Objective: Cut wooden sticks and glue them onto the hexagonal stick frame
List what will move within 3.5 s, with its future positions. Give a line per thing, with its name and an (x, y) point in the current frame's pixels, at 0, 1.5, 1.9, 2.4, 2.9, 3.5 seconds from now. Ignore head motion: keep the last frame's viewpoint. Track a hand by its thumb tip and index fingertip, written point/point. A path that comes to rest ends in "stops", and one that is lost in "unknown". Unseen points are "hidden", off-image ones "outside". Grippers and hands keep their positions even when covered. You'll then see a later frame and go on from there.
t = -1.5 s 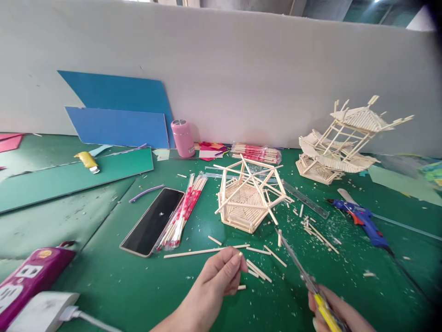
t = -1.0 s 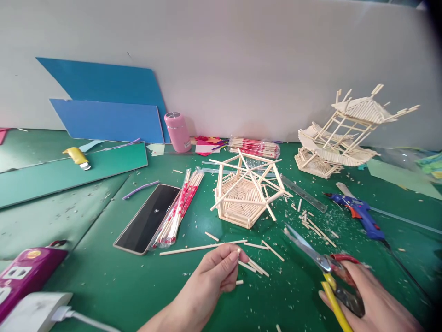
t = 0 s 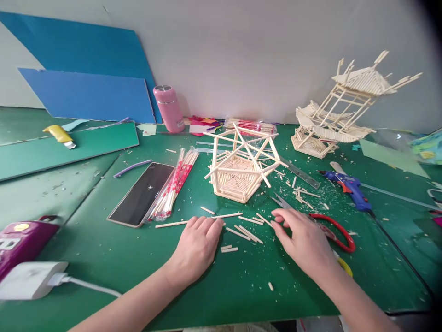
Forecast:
left hand: (216, 232)/(224, 228) (221, 237)/(227, 230) (232, 240)/(236, 241) (241, 232)/(243, 235) (239, 233)/(241, 229) (233, 244)/(237, 242)
right hand: (280, 224)/(274, 218) (261, 224)/(263, 231) (262, 231)/(260, 232) (262, 233)/(262, 234) (267, 227)/(264, 232) (264, 225)/(261, 230)

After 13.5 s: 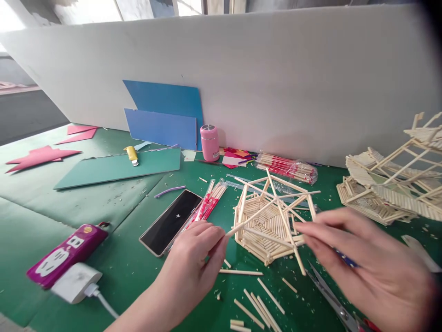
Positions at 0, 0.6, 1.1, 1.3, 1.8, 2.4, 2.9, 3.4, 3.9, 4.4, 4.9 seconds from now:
long wooden stick: (249, 219) (234, 230) stops
left hand: (225, 239)/(227, 254) (224, 238)/(226, 252) (225, 238)/(227, 248) (227, 239)/(229, 247) (227, 238)/(233, 240) stops
right hand: (297, 244)/(277, 229) (261, 230)/(246, 238) (262, 230)/(245, 235) (259, 230)/(240, 231) (262, 231)/(244, 236) (259, 231)/(242, 237) (259, 232)/(242, 238) (262, 230)/(243, 239) (262, 230)/(243, 238) (260, 229)/(241, 234) (260, 231)/(240, 233)

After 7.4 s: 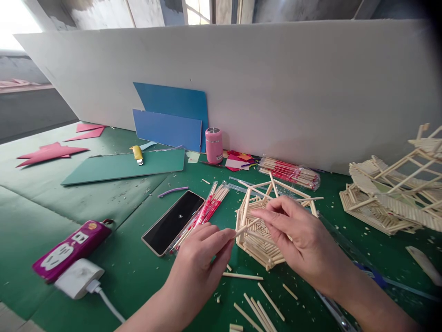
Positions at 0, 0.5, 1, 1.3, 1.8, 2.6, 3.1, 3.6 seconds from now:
left hand: (231, 242)/(241, 239) (231, 242)/(240, 239) (232, 242)/(240, 239) (232, 243)/(240, 239) (231, 243)/(240, 239) (232, 242)/(241, 238) (215, 253)/(213, 223) (231, 310)/(236, 314)
right hand: (268, 225)/(248, 217) (262, 232)/(249, 239) (261, 233)/(245, 235) (261, 233)/(246, 234) (261, 232)/(246, 237) (262, 234)/(245, 236) (316, 222)/(303, 197) (330, 331)/(321, 314)

